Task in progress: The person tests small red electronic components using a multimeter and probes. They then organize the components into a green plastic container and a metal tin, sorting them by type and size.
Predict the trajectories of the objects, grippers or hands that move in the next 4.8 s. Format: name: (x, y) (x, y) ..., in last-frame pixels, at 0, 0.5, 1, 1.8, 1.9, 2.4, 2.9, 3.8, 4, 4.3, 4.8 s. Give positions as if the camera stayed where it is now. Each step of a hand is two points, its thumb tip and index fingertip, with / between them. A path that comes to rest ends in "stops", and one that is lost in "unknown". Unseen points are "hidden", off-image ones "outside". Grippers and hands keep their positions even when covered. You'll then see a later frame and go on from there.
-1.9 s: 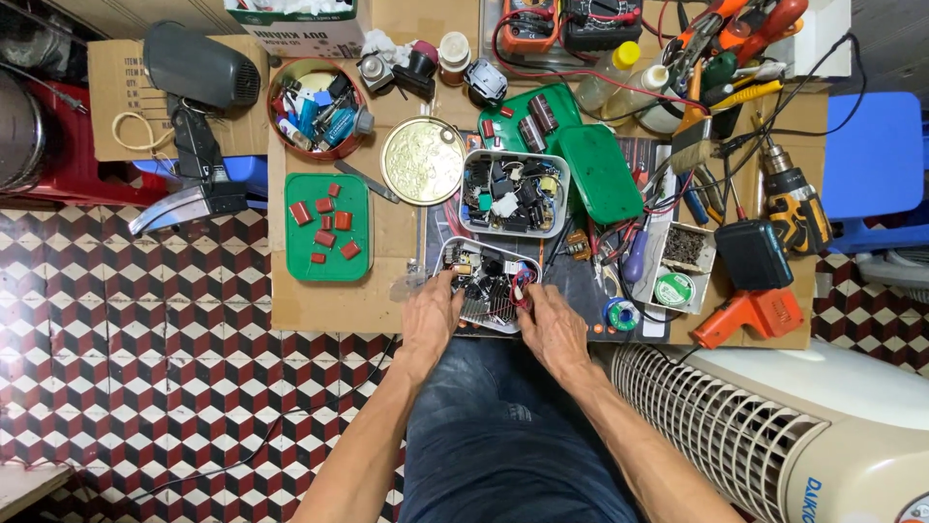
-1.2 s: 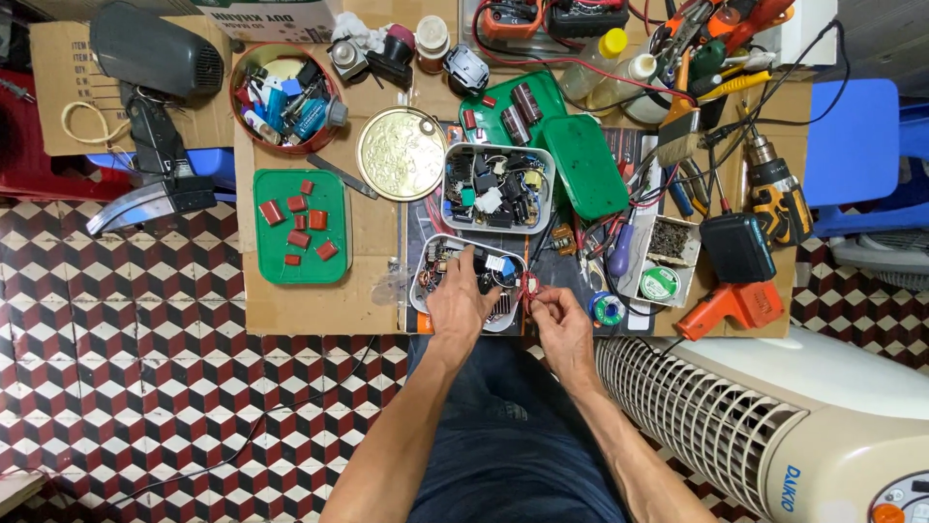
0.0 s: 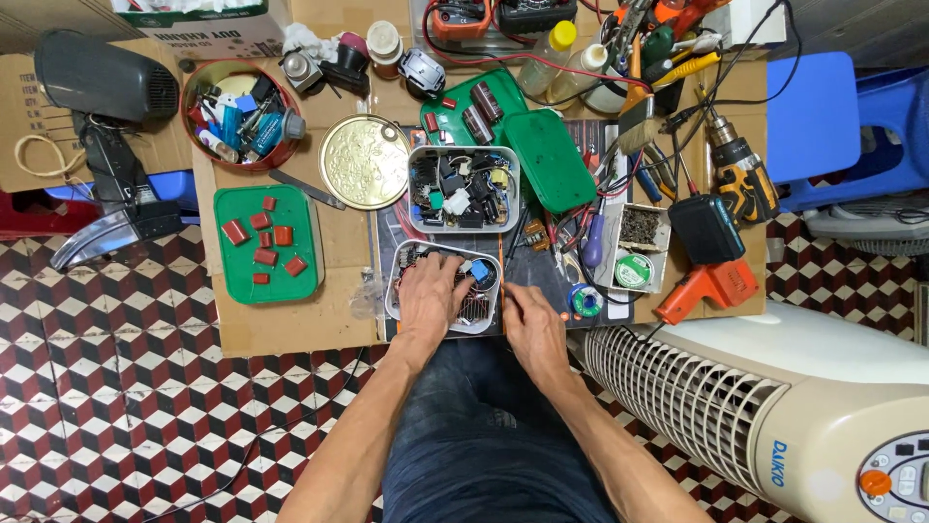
small blue block component: (479, 270) (481, 266) (493, 273) (500, 230) hidden hidden hidden hidden hidden hidden hidden
copper-wound toroid coil: (475, 307) (475, 307) (475, 307) (475, 307) (475, 307) (473, 304) (466, 288) (474, 287) (471, 306) (472, 307) hidden
small part with red wire bundle: hidden hidden hidden (412, 275) (412, 275) (412, 275) (420, 283) (429, 275) (431, 278) (430, 283) (419, 280)
left hand: (469, 279)/(459, 262) (438, 294)/(432, 278) (433, 293)/(426, 272) (445, 311)/(440, 287) (452, 316)/(449, 287) (438, 312)/(429, 285) (432, 291)/(420, 269) (424, 294)/(420, 274) (422, 294)/(421, 274) (416, 298)/(419, 278) (399, 308)/(396, 284)
right hand: (508, 302)/(506, 285) (481, 279)/(493, 264) (497, 283)/(498, 281) (498, 237)/(491, 239) (505, 278)/(500, 275) (480, 320)/(492, 301) (478, 294)/(489, 289) (471, 277)/(502, 303) (481, 307)/(498, 310) (481, 322)/(495, 305) (455, 310)/(444, 288)

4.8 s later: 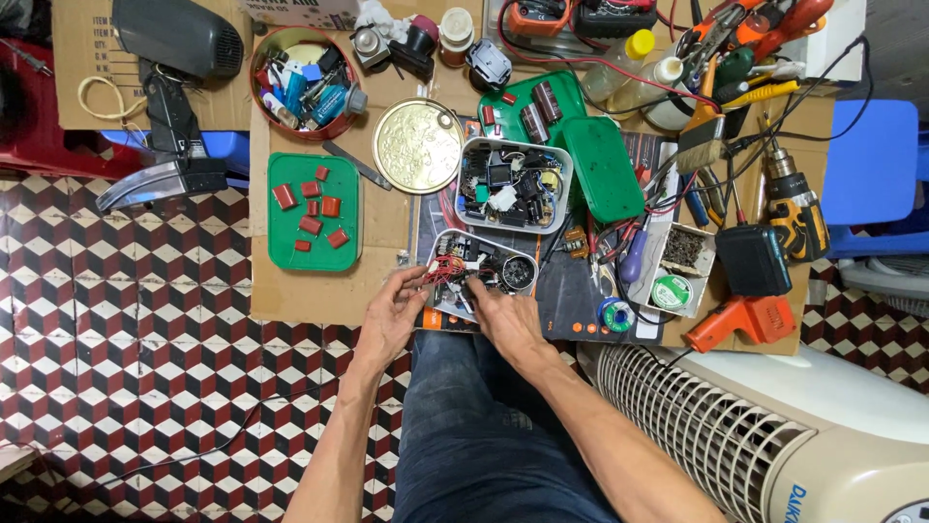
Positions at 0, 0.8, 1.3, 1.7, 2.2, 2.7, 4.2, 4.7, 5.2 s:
small black block component: hidden hidden hidden hidden hidden hidden (474, 265) (494, 267) (533, 192)
left hand: (426, 293)/(425, 270) (439, 295)/(435, 266) (438, 291)/(432, 264) (439, 291)/(434, 266) (452, 297)/(447, 272) (470, 314)/(462, 270) (463, 282)/(457, 261) (479, 249)/(459, 238) (472, 250)/(457, 232)
right hand: (480, 304)/(471, 280) (485, 304)/(483, 278) (482, 301)/(484, 287) (471, 292)/(482, 284) (503, 303)/(489, 293) (522, 296)/(499, 302) (481, 278)/(479, 252) (489, 276)/(502, 267) (522, 204)/(537, 182)

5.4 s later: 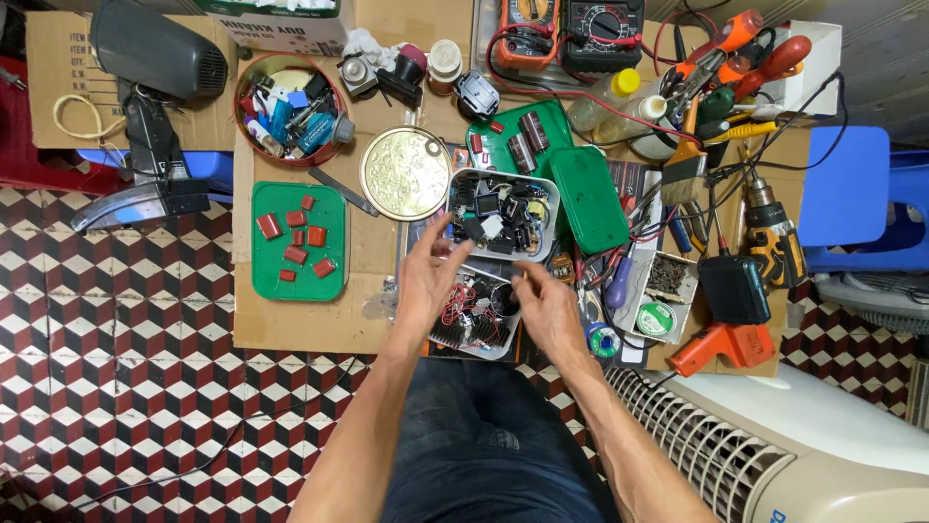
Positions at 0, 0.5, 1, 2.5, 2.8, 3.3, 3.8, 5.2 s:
white plastic tub of coils and wired parts: (470, 311) (472, 308) (465, 307) (453, 304) (452, 303) (459, 299) (464, 302) (470, 308)
copper-wound toroid coil: hidden (494, 332) hidden hidden (450, 305) (457, 311) (457, 309) hidden
left hand: (463, 249)/(448, 221) (457, 307)/(449, 277) (463, 329)/(460, 313) (489, 343)/(462, 300) (503, 345)/(463, 294) (436, 344)/(413, 316) (437, 326)/(416, 306) (438, 314)/(446, 309)
right hand: (515, 280)/(519, 260) (471, 355)/(475, 323) (483, 303)/(484, 281) (467, 290)/(475, 285) (473, 286)/(478, 283) (463, 332)/(454, 301) (464, 321)/(463, 285) (476, 310)/(461, 309)

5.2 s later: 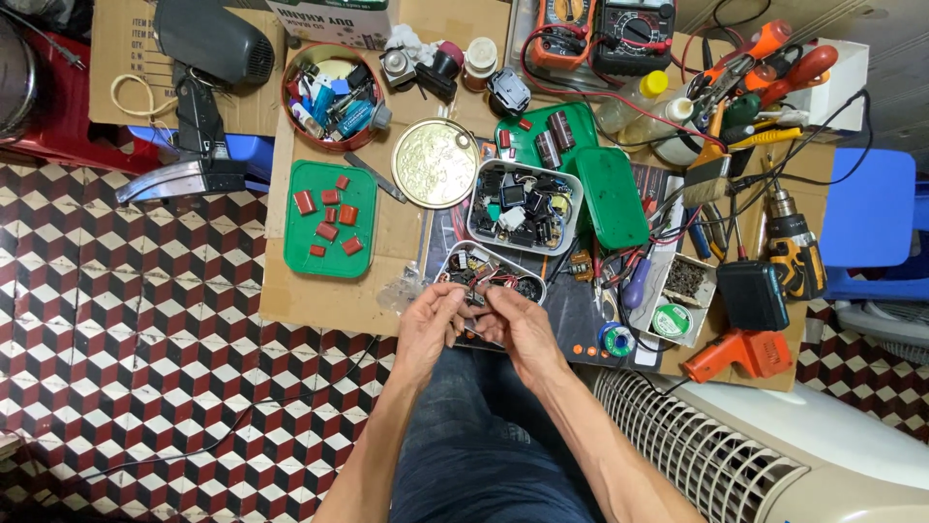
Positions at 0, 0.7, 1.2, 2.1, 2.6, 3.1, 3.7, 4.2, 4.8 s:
red film capacitor: (351, 245) (351, 245) (351, 245) (351, 245) (351, 245) (351, 245) (351, 245) (329, 246) hidden
left hand: (457, 294)/(465, 291) (472, 320)/(472, 301) (448, 302)/(442, 302) (490, 225)/(485, 211) (502, 201)/(503, 180) (498, 201)/(495, 189) (451, 209)/(452, 193) (308, 256)/(278, 240) (309, 240)/(291, 224)
right hand: (494, 293)/(479, 293) (486, 301)/(480, 287) (499, 310)/(494, 299) (540, 288)/(533, 279) (525, 210)/(540, 183) (531, 207)/(556, 188) (500, 213)/(523, 186) (331, 263)/(330, 240) (343, 248)/(350, 241)

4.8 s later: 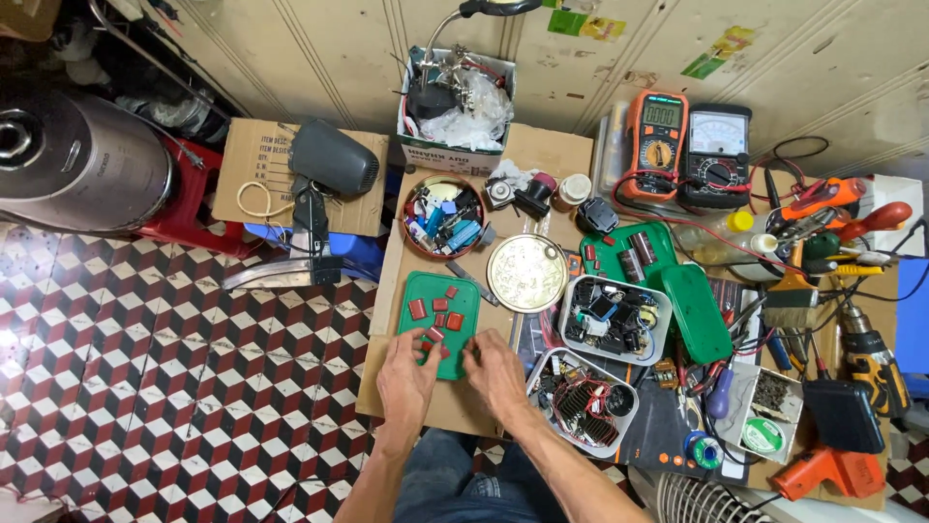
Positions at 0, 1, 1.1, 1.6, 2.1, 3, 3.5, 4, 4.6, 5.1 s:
large red film capacitor: (417, 309) (417, 309) (417, 309) (417, 309) (417, 309) (438, 313) (434, 311) (500, 288) hidden hidden
red film capacitor: (440, 304) (440, 304) (440, 304) (440, 304) (440, 304) (450, 300) (444, 302) (504, 282) hidden hidden
red film capacitor: (454, 321) hidden hidden (497, 351) hidden hidden hidden hidden hidden hidden
red film capacitor: (434, 334) (453, 324) hidden hidden hidden hidden hidden hidden hidden hidden
left hand: (439, 348)/(423, 333) (462, 341)/(449, 314) (484, 356)/(470, 319) (453, 367)/(444, 353) (496, 373)/(479, 341) (451, 312)/(439, 294) (446, 316)/(435, 296) (512, 287)/(503, 269) (516, 279)/(502, 253) (415, 311)/(398, 297)
right hand: (465, 355)/(471, 350) (466, 326)/(457, 319) (478, 322)/(460, 329) (498, 329)/(486, 334) (491, 325)/(479, 336) (517, 284)/(508, 253) (467, 307)/(458, 282) (513, 285)/(508, 275) (560, 268)/(557, 260) (507, 281)/(508, 275)

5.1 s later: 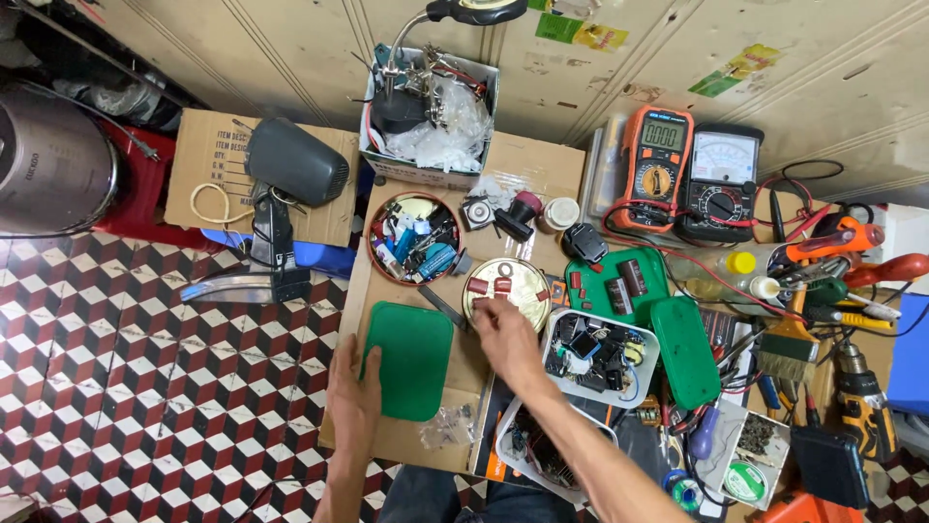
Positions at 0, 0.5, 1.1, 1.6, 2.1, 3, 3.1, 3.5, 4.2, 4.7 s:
plastic box with green lid: (406, 362) (418, 394) (430, 385) (431, 385) (435, 382) (421, 382) (419, 383) (431, 395) stops
left hand: (375, 353)/(357, 336) (411, 365)/(405, 334) (449, 428)/(423, 348) (451, 433)/(432, 356) (454, 432)/(429, 355) (410, 374)/(391, 347) (384, 350)/(376, 332) (341, 274)/(344, 256) (367, 241)/(384, 211) (377, 230)/(390, 218)
right hand: (478, 319)/(479, 310) (416, 332)/(416, 319) (454, 343)/(466, 331) (481, 365)/(484, 356) (472, 373)/(472, 376) (464, 401)/(473, 366) (452, 394)/(458, 363) (390, 282)/(393, 268) (427, 232)/(441, 221) (407, 285)/(410, 282)

